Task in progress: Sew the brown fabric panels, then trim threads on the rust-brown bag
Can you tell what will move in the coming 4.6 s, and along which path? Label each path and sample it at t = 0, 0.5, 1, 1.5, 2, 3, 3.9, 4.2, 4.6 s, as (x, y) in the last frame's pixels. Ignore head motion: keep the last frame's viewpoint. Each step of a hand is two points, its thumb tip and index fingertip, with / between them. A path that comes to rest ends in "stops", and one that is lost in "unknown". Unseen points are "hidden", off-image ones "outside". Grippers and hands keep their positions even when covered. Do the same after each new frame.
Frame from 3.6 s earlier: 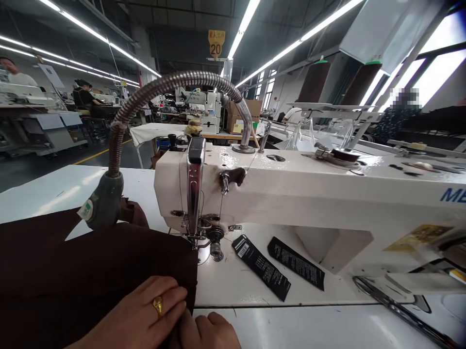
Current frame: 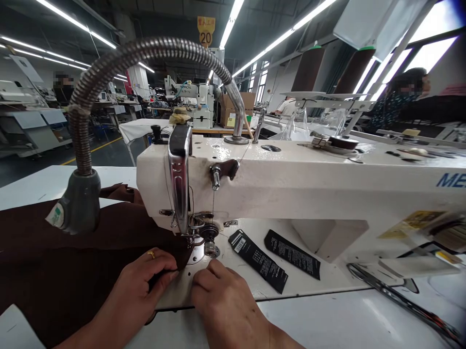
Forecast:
dark brown fabric panel: (87, 257) (86, 259) (87, 258) (86, 260) (82, 254) (83, 244) (68, 242) (30, 246) outside
left hand: (176, 271)/(176, 273) (173, 268)/(176, 264) (172, 275)/(185, 284) (170, 297)/(186, 305) (172, 281)/(191, 283) (172, 254)/(190, 259) (161, 235)/(176, 225) (67, 232)/(71, 240) outside
right hand: (206, 305)/(199, 309) (215, 299)/(200, 304) (211, 295)/(194, 296) (191, 307)/(191, 309) (200, 293)/(191, 290) (207, 284)/(193, 273) (199, 272)/(195, 265) (200, 273)/(192, 266) (198, 283)/(178, 275)

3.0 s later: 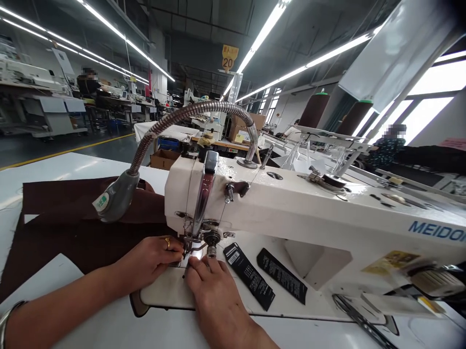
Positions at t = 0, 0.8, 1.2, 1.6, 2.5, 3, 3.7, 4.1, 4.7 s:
dark brown fabric panel: (98, 231) (85, 227) (57, 224) outside outside outside outside outside outside
left hand: (172, 255)/(187, 263) (164, 235)/(179, 227) (89, 217)/(89, 225) outside outside unknown
right hand: (199, 290)/(187, 276) (191, 277)/(189, 270) (192, 279)/(186, 270) (191, 287)/(173, 276) outside outside/(30, 344) outside outside outside

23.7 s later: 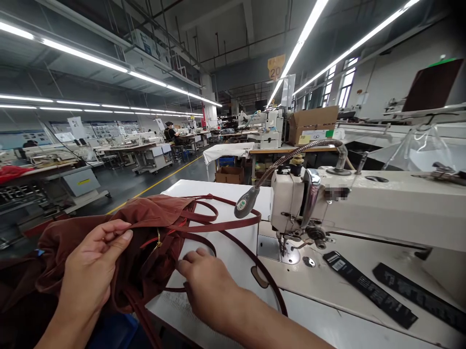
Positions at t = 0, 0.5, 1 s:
rust-brown bag with straps: (109, 257) (108, 259) (100, 268)
left hand: (134, 228)/(126, 221) (114, 237)/(110, 225) (151, 250)/(166, 233)
right hand: (185, 290)/(175, 278) (172, 254)/(158, 257) (184, 261)/(164, 270)

